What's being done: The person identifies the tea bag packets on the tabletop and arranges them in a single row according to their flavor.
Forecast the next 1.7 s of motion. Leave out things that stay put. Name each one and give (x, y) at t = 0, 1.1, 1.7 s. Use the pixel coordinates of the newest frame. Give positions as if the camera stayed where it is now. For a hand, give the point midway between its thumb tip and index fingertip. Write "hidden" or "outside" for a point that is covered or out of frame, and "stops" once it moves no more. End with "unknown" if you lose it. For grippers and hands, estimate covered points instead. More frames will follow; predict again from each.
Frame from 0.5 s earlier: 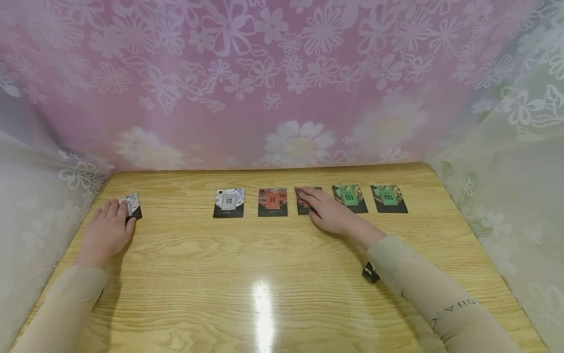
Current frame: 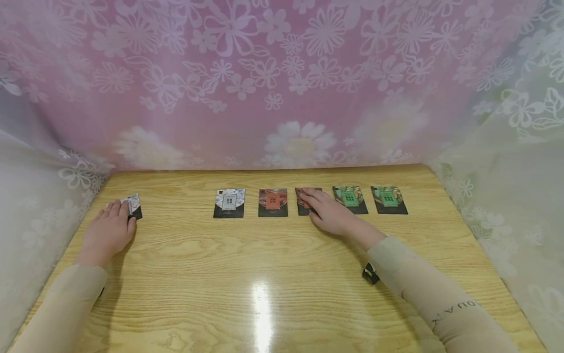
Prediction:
white and black tea bag packet: (129, 207) (173, 204) (187, 203)
left hand: (138, 210) (185, 206) (199, 206)

